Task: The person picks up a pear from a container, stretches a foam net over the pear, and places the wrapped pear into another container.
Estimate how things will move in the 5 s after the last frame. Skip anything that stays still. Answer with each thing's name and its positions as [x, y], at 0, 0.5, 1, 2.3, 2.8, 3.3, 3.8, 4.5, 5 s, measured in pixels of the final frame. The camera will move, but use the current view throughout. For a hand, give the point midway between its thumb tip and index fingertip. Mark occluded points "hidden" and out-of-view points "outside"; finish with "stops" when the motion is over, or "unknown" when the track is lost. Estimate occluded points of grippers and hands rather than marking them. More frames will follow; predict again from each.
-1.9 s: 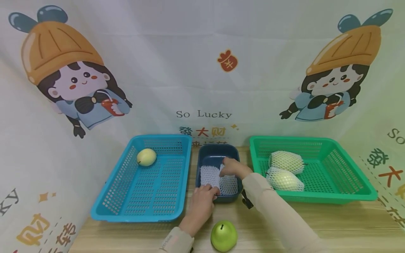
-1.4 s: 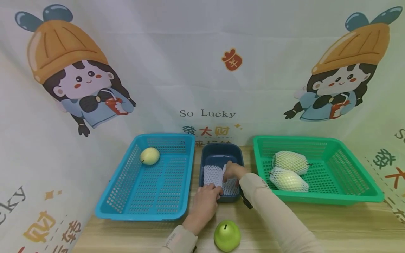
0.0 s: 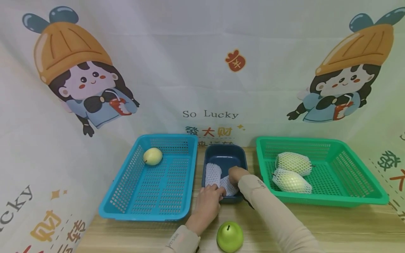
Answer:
green pear: [230, 238] [230, 238] [230, 238] [230, 238] [230, 238] [230, 238] [231, 240] [235, 231] [235, 230]
white foam net: [229, 184] [231, 180] [235, 171] [231, 213] [216, 222] [213, 220] [220, 212] [235, 212] [233, 213]
right hand: [228, 176] [228, 165] [237, 156] [250, 197] [235, 204] [228, 214] [228, 218] [235, 212] [239, 211]

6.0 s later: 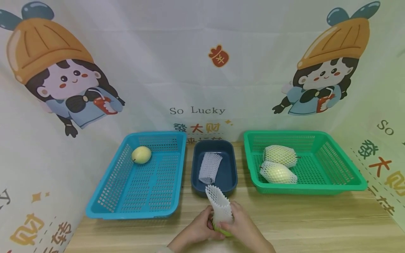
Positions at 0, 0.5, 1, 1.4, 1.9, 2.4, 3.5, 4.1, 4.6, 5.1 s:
green pear: [224, 224] [224, 223] [225, 223] [226, 224] [225, 223] [222, 219] [231, 209] [232, 208] [233, 205] [233, 198]
white foam net: [220, 209] [222, 212] [225, 214] [227, 218] [225, 213] [221, 210] [233, 211] [236, 208] [235, 202] [233, 196]
left hand: [216, 216] [213, 219] [208, 210] [209, 213] [206, 213] [206, 208] [210, 199] [210, 197] [211, 197] [214, 192]
right hand: [213, 207] [215, 211] [218, 212] [221, 215] [221, 210] [224, 207] [235, 199] unknown

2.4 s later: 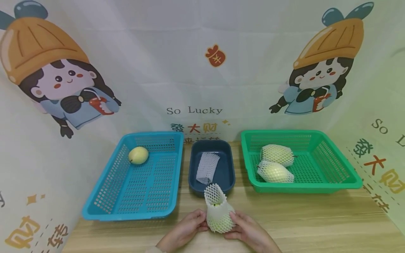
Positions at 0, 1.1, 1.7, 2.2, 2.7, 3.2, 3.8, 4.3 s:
green pear: [220, 219] [228, 209] [230, 208] [231, 205] [231, 198] [229, 202] [229, 204] [236, 201]
white foam net: [219, 210] [231, 212] [234, 208] [234, 202] [232, 196] [228, 200] [229, 203] [235, 200]
left hand: [203, 209] [208, 199] [208, 197] [209, 197] [212, 192] [216, 196] [217, 199] [216, 201]
right hand: [222, 207] [232, 199] unknown

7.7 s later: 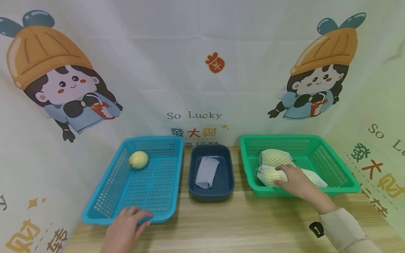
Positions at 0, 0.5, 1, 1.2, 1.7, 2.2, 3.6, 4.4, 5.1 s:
left hand: [151, 215] [151, 214] [151, 215] [151, 215] [150, 186] [143, 155] [139, 160] [145, 157] [147, 163]
right hand: [265, 172] [240, 178] [242, 178] stops

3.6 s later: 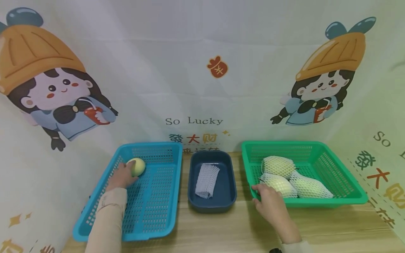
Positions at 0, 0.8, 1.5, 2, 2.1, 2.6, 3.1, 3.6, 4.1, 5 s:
yellow pear: [135, 167] [137, 167] [139, 173] [145, 178] [149, 177] [170, 183] [202, 221] [215, 240] [221, 238] [221, 239]
left hand: [136, 167] [141, 163] [144, 169] [150, 172] [154, 172] [173, 177] [203, 212] [214, 229] [224, 226] [207, 205]

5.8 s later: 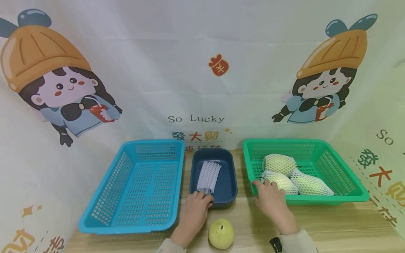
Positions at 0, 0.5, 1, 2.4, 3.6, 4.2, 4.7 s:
white foam net: [209, 177] [209, 177] [209, 177] [212, 171] [239, 192] [231, 211] [229, 215]
left hand: [207, 197] [207, 196] [207, 196] [207, 196] [205, 197] [213, 223] [215, 223]
right hand: [245, 186] [216, 174] [204, 177] [215, 161] [245, 185] [237, 200] [233, 206]

